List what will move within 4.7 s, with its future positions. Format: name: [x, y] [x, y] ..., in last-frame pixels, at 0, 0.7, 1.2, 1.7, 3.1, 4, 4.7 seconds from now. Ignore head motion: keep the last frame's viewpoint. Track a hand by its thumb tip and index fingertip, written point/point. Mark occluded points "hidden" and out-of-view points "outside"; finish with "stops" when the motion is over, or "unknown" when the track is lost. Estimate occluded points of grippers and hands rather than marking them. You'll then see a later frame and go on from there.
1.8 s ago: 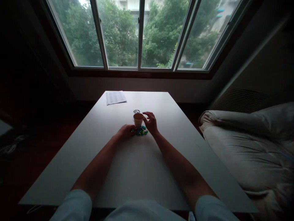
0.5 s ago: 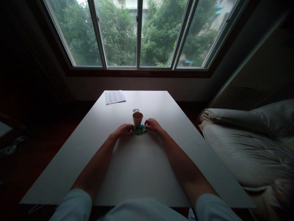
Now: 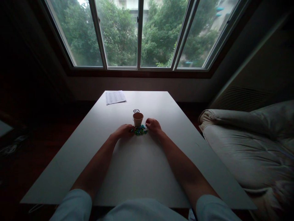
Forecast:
small blue bead: [146, 124] [147, 115] [143, 114] hidden hidden hidden hidden
small blue bead: hidden hidden hidden hidden hidden [147, 124] [146, 115]
left hand: [133, 134]/[134, 133] [134, 125]/[133, 124] [133, 120]/[132, 119] [132, 120]/[133, 118] [129, 122]/[131, 121] [132, 131]/[134, 130] [133, 131]/[134, 131]
right hand: [147, 124]/[146, 124] [148, 115]/[147, 115] [145, 115]/[143, 113] [146, 114]/[144, 114] [147, 125]/[147, 125] [148, 123]/[148, 123] [147, 116]/[147, 116]

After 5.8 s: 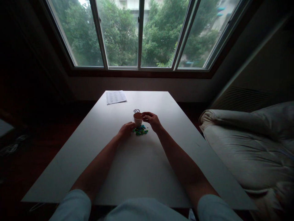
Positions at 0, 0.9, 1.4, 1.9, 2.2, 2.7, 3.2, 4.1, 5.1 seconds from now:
small green bead: hidden hidden hidden [151, 140] [151, 140] [151, 140] [147, 139] [141, 127] hidden
right hand: [144, 116]/[143, 114] [149, 118]/[148, 117] [149, 119]/[148, 118] [148, 120]/[147, 119] [148, 121]/[146, 121] [149, 121]/[148, 120] [150, 121]/[148, 121] [148, 122]/[147, 121] [147, 123]/[146, 122]

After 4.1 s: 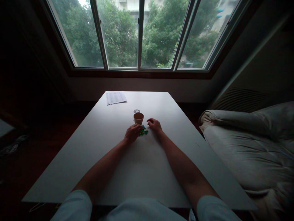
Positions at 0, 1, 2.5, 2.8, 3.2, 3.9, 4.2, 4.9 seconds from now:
small blue bead: hidden hidden hidden hidden [146, 124] [149, 117] [146, 118] [142, 117]
left hand: [142, 129]/[143, 129] [139, 125]/[141, 118] [133, 127]/[132, 127] [133, 128]/[133, 125] [134, 128]/[134, 126] stops
right hand: [148, 122]/[147, 122] [147, 123]/[146, 123] [145, 127]/[144, 126] [145, 126]/[145, 126] [147, 124]/[146, 123] [150, 119]/[147, 118] [148, 119]/[145, 120] [144, 121]/[141, 117]

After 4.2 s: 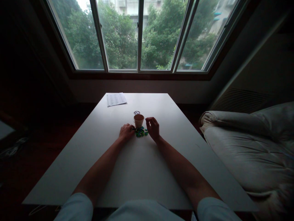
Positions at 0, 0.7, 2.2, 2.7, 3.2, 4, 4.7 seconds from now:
small dark bead: hidden hidden [134, 128] [134, 126] [132, 120] hidden hidden
left hand: [135, 131]/[135, 129] [134, 131]/[135, 129] [133, 129]/[134, 130] [133, 127]/[135, 127] [130, 122]/[132, 121] [139, 117]/[140, 117] [132, 127]/[133, 127]

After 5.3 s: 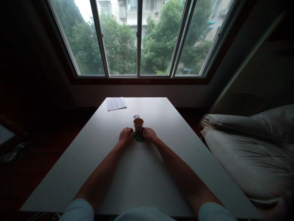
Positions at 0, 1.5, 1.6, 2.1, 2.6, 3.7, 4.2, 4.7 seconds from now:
small colored bead: hidden hidden hidden hidden hidden [144, 130] [144, 120] hidden
right hand: [142, 134]/[141, 133] [143, 122]/[142, 121] [143, 122]/[142, 121] [147, 121]/[145, 121] [149, 126]/[147, 126] [144, 130]/[144, 130] [145, 123]/[143, 122] [145, 122]/[144, 119]

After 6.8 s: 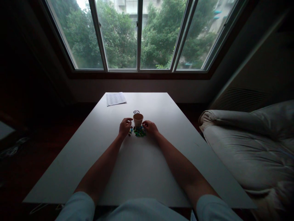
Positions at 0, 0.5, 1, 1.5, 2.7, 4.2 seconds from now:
small colored bead: hidden hidden [144, 127] [145, 123] [142, 116] hidden
left hand: [131, 122]/[133, 120] [131, 126]/[132, 125] [132, 128]/[133, 127] [132, 128]/[132, 127] [131, 133]/[132, 131] [136, 119]/[136, 119]
right hand: [144, 126]/[143, 124] [146, 126]/[144, 125] [146, 128]/[144, 127] [146, 124]/[145, 123] [144, 116]/[143, 117] [146, 123]/[145, 123]

